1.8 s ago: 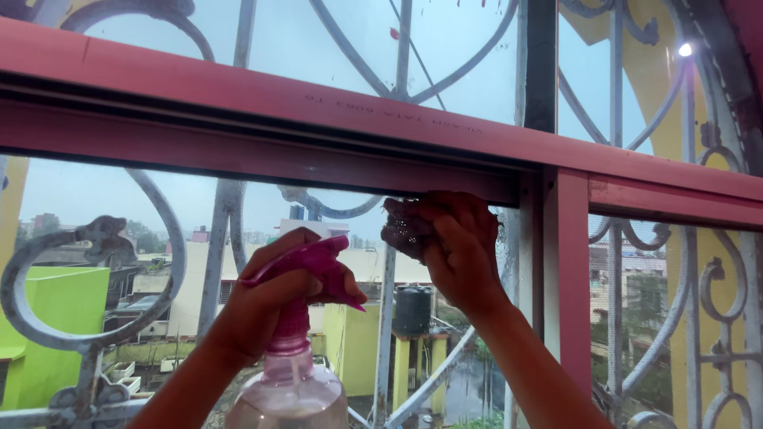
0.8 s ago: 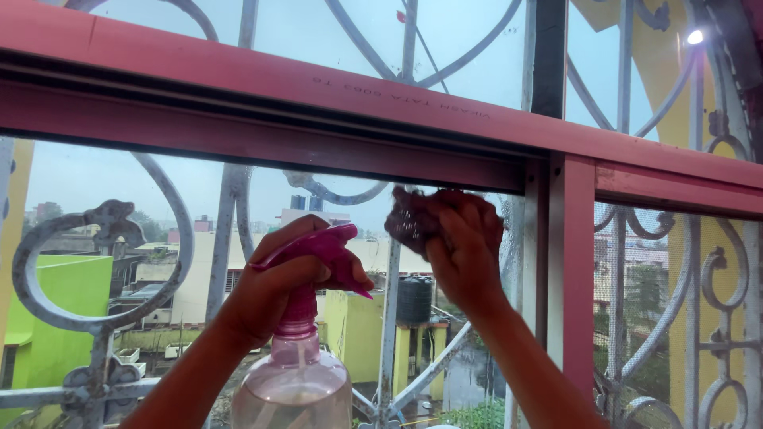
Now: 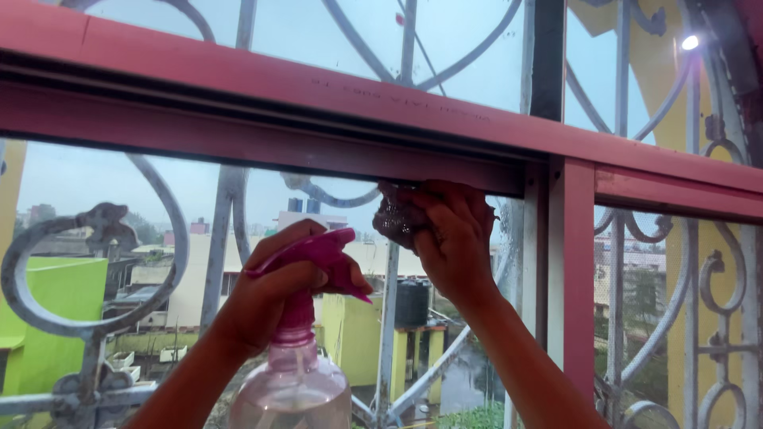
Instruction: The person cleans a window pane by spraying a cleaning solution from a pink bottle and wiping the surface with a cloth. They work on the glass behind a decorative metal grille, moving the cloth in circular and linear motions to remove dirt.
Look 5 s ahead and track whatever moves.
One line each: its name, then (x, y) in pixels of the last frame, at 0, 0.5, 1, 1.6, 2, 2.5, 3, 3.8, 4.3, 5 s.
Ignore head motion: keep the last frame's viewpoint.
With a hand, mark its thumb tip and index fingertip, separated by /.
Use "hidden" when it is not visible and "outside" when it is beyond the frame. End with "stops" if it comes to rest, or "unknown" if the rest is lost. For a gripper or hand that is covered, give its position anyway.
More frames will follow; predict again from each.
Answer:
pink spray bottle: (292, 357) (287, 367) (300, 370) (294, 367) (298, 372) (293, 373) (298, 372) (298, 385) (294, 415) outside
gray cleaning cloth: (417, 214) (401, 328) (418, 221) (419, 253) (426, 233) (422, 293) (425, 250) (421, 244) (412, 371) (425, 339)
left hand: (315, 277)/(350, 237) (312, 284)/(339, 250) (325, 288)/(349, 252) (318, 288)/(341, 251) (322, 292)/(347, 255) (322, 290)/(340, 252) (323, 295)/(348, 258) (321, 306)/(352, 269) (320, 335)/(340, 294) (322, 352)/(343, 313)
right hand: (425, 234)/(412, 203) (411, 339)/(393, 317) (429, 240)/(416, 209) (413, 274)/(406, 251) (412, 250)/(416, 228) (419, 318)/(405, 293) (408, 268)/(412, 242) (409, 265)/(415, 239) (404, 391)/(401, 367) (411, 362)/(409, 336)

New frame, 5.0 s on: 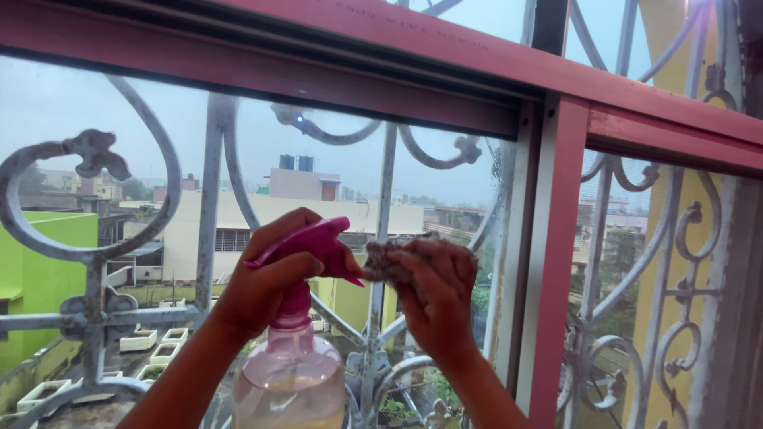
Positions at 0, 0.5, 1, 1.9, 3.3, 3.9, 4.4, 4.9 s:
pink spray bottle: (291, 338) (290, 345) (293, 365) (291, 389) (282, 421) (285, 424) stops
gray cleaning cloth: (408, 260) (408, 284) (408, 277) (408, 310) (394, 373) (400, 306) (401, 291) (399, 322)
left hand: (313, 265)/(332, 233) (313, 275)/(333, 245) (314, 293)/(335, 257) (315, 320)/(333, 281) (312, 366)/(334, 325) (314, 370)/(335, 325) (311, 374)/(332, 326) (313, 371)/(325, 308)
right hand: (395, 281)/(393, 257) (398, 294)/(395, 277) (398, 294)/(398, 273) (397, 329)/(395, 311) (388, 392)/(381, 374) (390, 325)/(387, 304) (388, 303)/(389, 285) (389, 338)/(390, 317)

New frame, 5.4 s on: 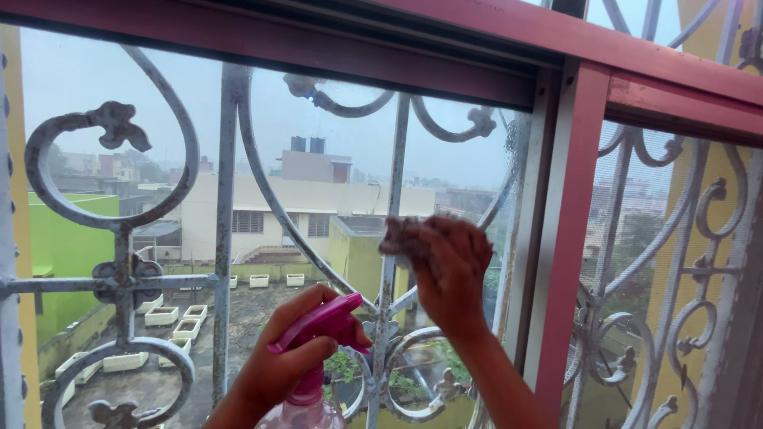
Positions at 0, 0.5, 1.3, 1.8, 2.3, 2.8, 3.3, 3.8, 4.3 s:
pink spray bottle: (305, 393) (306, 396) (310, 414) (313, 422) (302, 419) (301, 427) outside outside outside
gray cleaning cloth: (423, 238) (417, 310) (420, 286) (418, 340) (424, 347) (425, 360) (422, 319) (431, 303) (431, 339)
left hand: (327, 351)/(345, 299) (328, 345)/(344, 297) (335, 390)/(357, 352) (341, 377)/(360, 345) (330, 365)/(348, 329) (326, 368)/(345, 333) (322, 374)/(344, 333) stops
right hand: (413, 254)/(413, 234) (407, 330)/(407, 307) (407, 303)/(410, 282) (406, 358)/(406, 337) (410, 366)/(410, 347) (412, 372)/(410, 354) (411, 333)/(410, 314) (417, 318)/(420, 298) (420, 355)/(419, 337)

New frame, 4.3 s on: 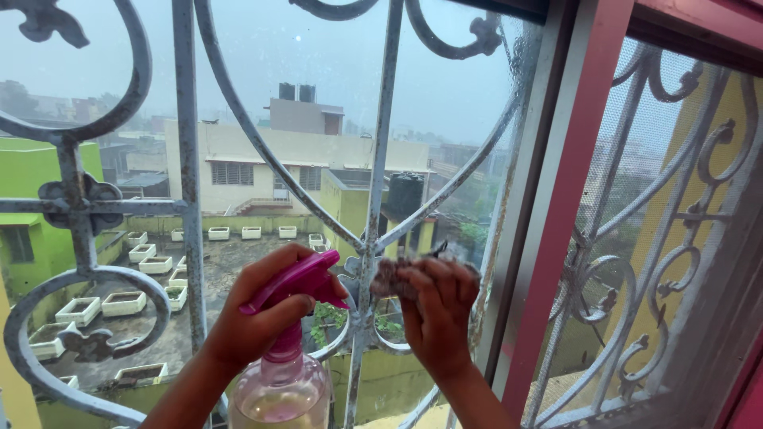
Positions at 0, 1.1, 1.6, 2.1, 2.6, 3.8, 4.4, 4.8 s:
pink spray bottle: (284, 361) (284, 364) (286, 370) (297, 399) (298, 393) (300, 400) (312, 404) (310, 426)
gray cleaning cloth: (415, 275) (408, 296) (413, 257) (406, 314) (403, 294) (405, 336) (404, 352) (402, 357)
left hand: (305, 307)/(324, 266) (302, 308)/(317, 257) (304, 314)/(325, 272) (322, 352)/(338, 317) (325, 351)/(340, 316) (324, 352)/(340, 318) (329, 358)/(342, 320) (329, 381)/(343, 344)
right hand: (403, 291)/(402, 273) (399, 312)/(396, 292) (399, 277)/(402, 255) (395, 328)/(393, 307) (390, 311)/(391, 291) (395, 348)/(393, 331) (393, 364)/(393, 351) (394, 368)/(390, 354)

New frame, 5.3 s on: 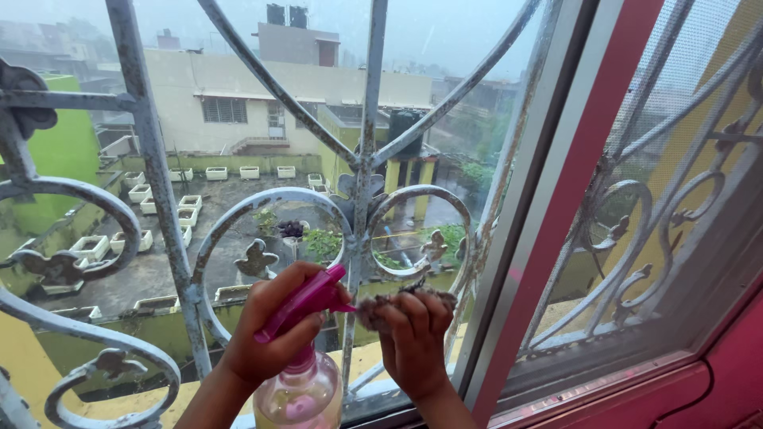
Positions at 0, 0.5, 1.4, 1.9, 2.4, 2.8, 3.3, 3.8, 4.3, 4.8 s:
pink spray bottle: (297, 365) (300, 368) (305, 382) (312, 397) (311, 404) (313, 405) (315, 406) stops
gray cleaning cloth: (401, 307) (393, 273) (399, 316) (395, 353) (394, 323) (395, 355) (397, 378) (397, 361) (396, 373) (393, 371)
left hand: (318, 320)/(331, 284) (314, 325)/(326, 285) (324, 347)/(331, 298) (330, 362)/(341, 314) (326, 367)/(338, 320) (329, 368)/(340, 326) (328, 368)/(340, 328) (331, 369)/(343, 327) (333, 372)/(345, 334) (333, 377)/(348, 337)
right hand: (382, 323)/(382, 308) (381, 292)/(378, 275) (386, 330)/(383, 319) (381, 365)/(380, 360) (379, 337)/(378, 330) (378, 368)/(375, 363) (386, 391)/(381, 387) (382, 372)/(381, 369) (379, 389)/(376, 383) (377, 387)/(376, 384)

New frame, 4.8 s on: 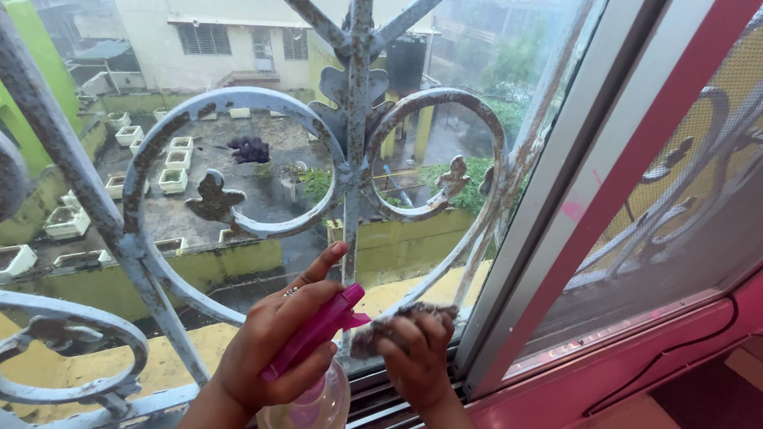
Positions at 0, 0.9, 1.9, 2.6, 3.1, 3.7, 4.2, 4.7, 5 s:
pink spray bottle: (306, 381) (291, 334) outside outside outside outside outside outside outside
gray cleaning cloth: (398, 328) (387, 293) outside outside outside outside outside outside outside
left hand: (324, 343)/(342, 295) (290, 281)/(305, 227) outside outside outside outside outside outside outside
right hand: (380, 344)/(378, 342) (383, 312)/(381, 292) outside outside outside outside outside outside outside

